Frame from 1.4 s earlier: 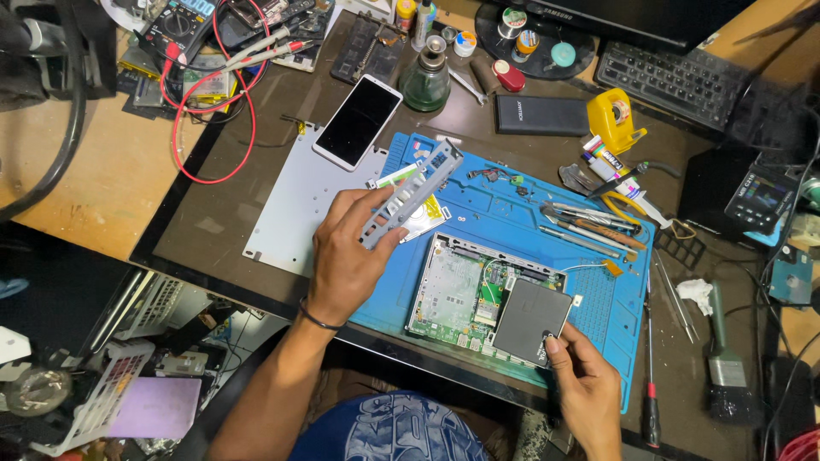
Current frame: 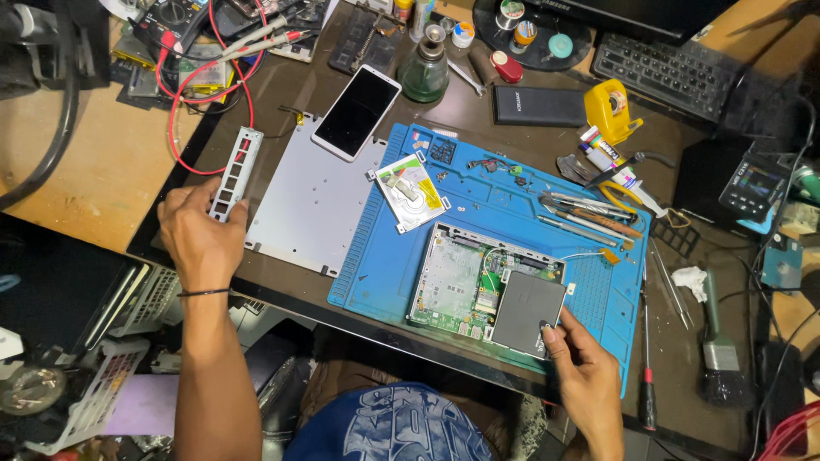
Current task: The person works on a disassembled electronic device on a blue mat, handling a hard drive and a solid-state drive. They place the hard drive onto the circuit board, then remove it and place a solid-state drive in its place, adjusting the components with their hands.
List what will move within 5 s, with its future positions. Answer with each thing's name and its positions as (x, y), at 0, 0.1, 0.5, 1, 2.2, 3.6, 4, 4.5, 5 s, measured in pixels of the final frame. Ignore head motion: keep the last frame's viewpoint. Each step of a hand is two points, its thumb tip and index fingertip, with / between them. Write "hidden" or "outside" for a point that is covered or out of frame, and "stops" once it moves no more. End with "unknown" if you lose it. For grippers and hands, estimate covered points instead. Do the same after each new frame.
silver metal port panel with cutouts: (234, 174) (234, 174) (236, 178) (237, 193) stops
black solid-state drive: (528, 314) (527, 316) (522, 322) (519, 320) (527, 297) (536, 297) stops
left hand: (240, 204)/(215, 179) (242, 204)/(215, 180) (243, 208)/(214, 183) (396, 268)/(396, 266) (497, 325)/(481, 331) (502, 314)/(500, 324) (501, 313)/(500, 326) (505, 317)/(504, 322) (508, 323)/(503, 319)
right hand: (550, 336)/(564, 310) (550, 336)/(563, 310) (545, 342)/(560, 312) (541, 339)/(560, 302) (529, 345)/(542, 317) (546, 343)/(555, 328) (517, 341)/(525, 307) (525, 335)/(524, 306) (525, 334)/(522, 307)

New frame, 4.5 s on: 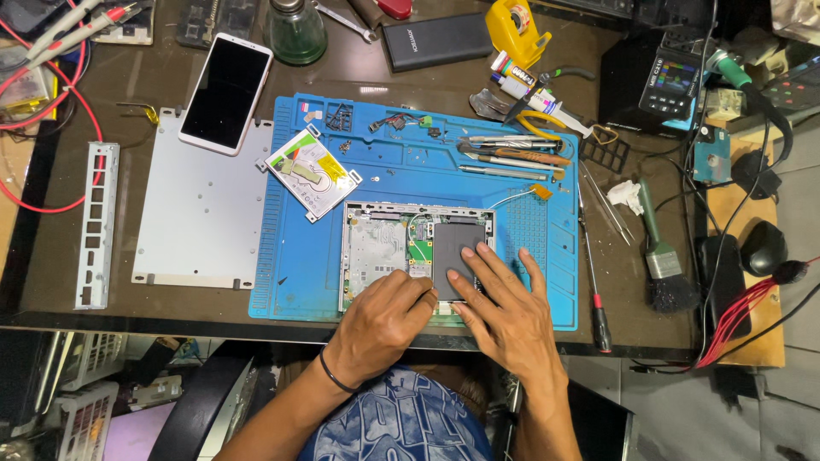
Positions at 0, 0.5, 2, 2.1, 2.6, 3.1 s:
left hand: (428, 292)/(428, 297) (433, 296)/(427, 294) (451, 310)/(437, 232) (450, 309)/(436, 227) stops
right hand: (457, 302)/(448, 274) (457, 301)/(446, 275) (453, 303)/(453, 258) (453, 302)/(454, 257) (454, 307)/(470, 238) (453, 314)/(481, 226)

